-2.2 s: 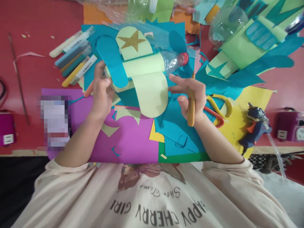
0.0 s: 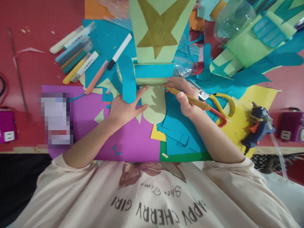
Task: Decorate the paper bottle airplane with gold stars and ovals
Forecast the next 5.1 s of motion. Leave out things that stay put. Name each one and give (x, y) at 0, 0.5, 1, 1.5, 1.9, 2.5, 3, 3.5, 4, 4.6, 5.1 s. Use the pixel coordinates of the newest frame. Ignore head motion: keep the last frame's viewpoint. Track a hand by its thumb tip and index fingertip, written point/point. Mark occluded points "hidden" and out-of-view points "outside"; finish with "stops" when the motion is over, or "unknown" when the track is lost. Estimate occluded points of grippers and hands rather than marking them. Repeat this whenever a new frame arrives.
green and blue paper bottle airplane with gold star: (155, 72) (155, 72) (157, 76) (157, 77) (158, 77) (157, 75) (158, 77) (157, 77) (157, 78) (156, 78) (150, 77)
gold marker: (189, 99) (199, 96) (175, 98) (161, 101) (177, 95) (174, 97) (162, 102) (167, 101) (180, 96) (191, 93) (189, 89)
right hand: (178, 96)/(165, 81) (181, 92)/(178, 93) (158, 96)/(157, 98) (146, 101)/(149, 104) (164, 90)/(160, 96) (160, 93)/(158, 98) (149, 103)/(148, 104) (154, 99)/(156, 105) (166, 91)/(170, 101) (177, 84)/(177, 97) (188, 77)/(170, 84)

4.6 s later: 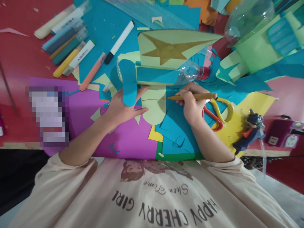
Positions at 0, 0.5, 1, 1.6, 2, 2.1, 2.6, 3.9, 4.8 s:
green and blue paper bottle airplane with gold star: (158, 75) (151, 74) (151, 73) (154, 74) (154, 74) (155, 75) (155, 73) (156, 71) (157, 71)
gold marker: (192, 97) (191, 93) (190, 96) (187, 99) (188, 101) (186, 100) (190, 99) (184, 106) (170, 121)
right hand: (180, 86)/(178, 99) (192, 82)/(172, 85) (185, 88)/(170, 91) (178, 92)/(168, 96) (172, 93)/(174, 100) (171, 94)/(173, 101) (174, 91)/(175, 99) (168, 100)/(171, 104) (155, 116)/(157, 118)

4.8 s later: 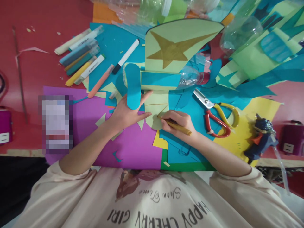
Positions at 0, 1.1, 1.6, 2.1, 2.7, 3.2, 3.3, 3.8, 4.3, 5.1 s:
gold marker: (176, 126) (186, 115) (186, 106) (187, 105) (184, 106) (189, 106) (189, 106) (177, 100) (192, 97) (176, 100)
right hand: (160, 121)/(162, 123) (169, 113)/(169, 113) (177, 103)/(172, 99) (182, 102)/(172, 100) (178, 103)/(170, 101) (190, 101)/(173, 98) (186, 102)/(172, 98) (165, 99)/(162, 97) (189, 87)/(171, 90) (163, 98)/(161, 97)

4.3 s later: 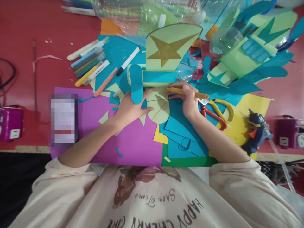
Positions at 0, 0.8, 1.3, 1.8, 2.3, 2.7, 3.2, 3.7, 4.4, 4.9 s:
gold marker: (187, 93) (173, 96) (173, 97) (171, 97) (171, 97) (173, 97) (172, 97) (171, 98) (170, 102) (169, 106)
right hand: (183, 84)/(169, 89) (161, 94)/(160, 96) (161, 94)/(161, 96) (160, 94)/(161, 96) (160, 94)/(161, 96) (161, 94)/(162, 96) (160, 94)/(161, 96) (161, 96)/(159, 100) (159, 100)/(161, 107) (157, 105)/(161, 111)

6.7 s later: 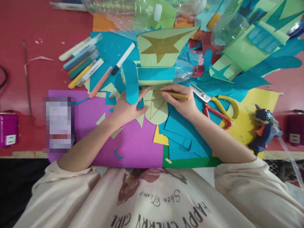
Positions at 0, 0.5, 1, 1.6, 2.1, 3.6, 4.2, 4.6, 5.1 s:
gold marker: (173, 95) (173, 94) (172, 95) (176, 97) (179, 98) (184, 101) (163, 102) (162, 104) (165, 103)
right hand: (161, 94)/(159, 94) (161, 93)/(159, 94) (161, 94)/(160, 96) (167, 96)/(167, 100) (170, 98)/(172, 103) (170, 100)/(170, 106) (152, 104)/(150, 104) (152, 106)/(149, 106) (154, 107)/(153, 108)

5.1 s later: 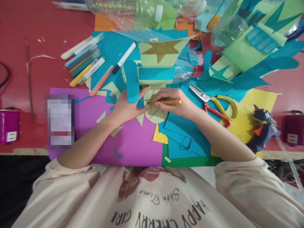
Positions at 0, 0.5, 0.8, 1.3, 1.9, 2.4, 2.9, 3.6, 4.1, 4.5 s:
gold marker: (165, 102) (169, 102) (171, 102) (175, 100) (175, 99) (185, 90) (176, 109) (171, 113) (170, 115) (171, 118)
right hand: (154, 105)/(153, 107) (157, 105)/(161, 109) (160, 107)/(165, 111) (164, 109)/(168, 111) (165, 107)/(169, 111) (175, 80)/(168, 98) (167, 107)/(163, 105) (159, 113)/(159, 111) (160, 116)/(159, 116) (159, 120)/(159, 120)

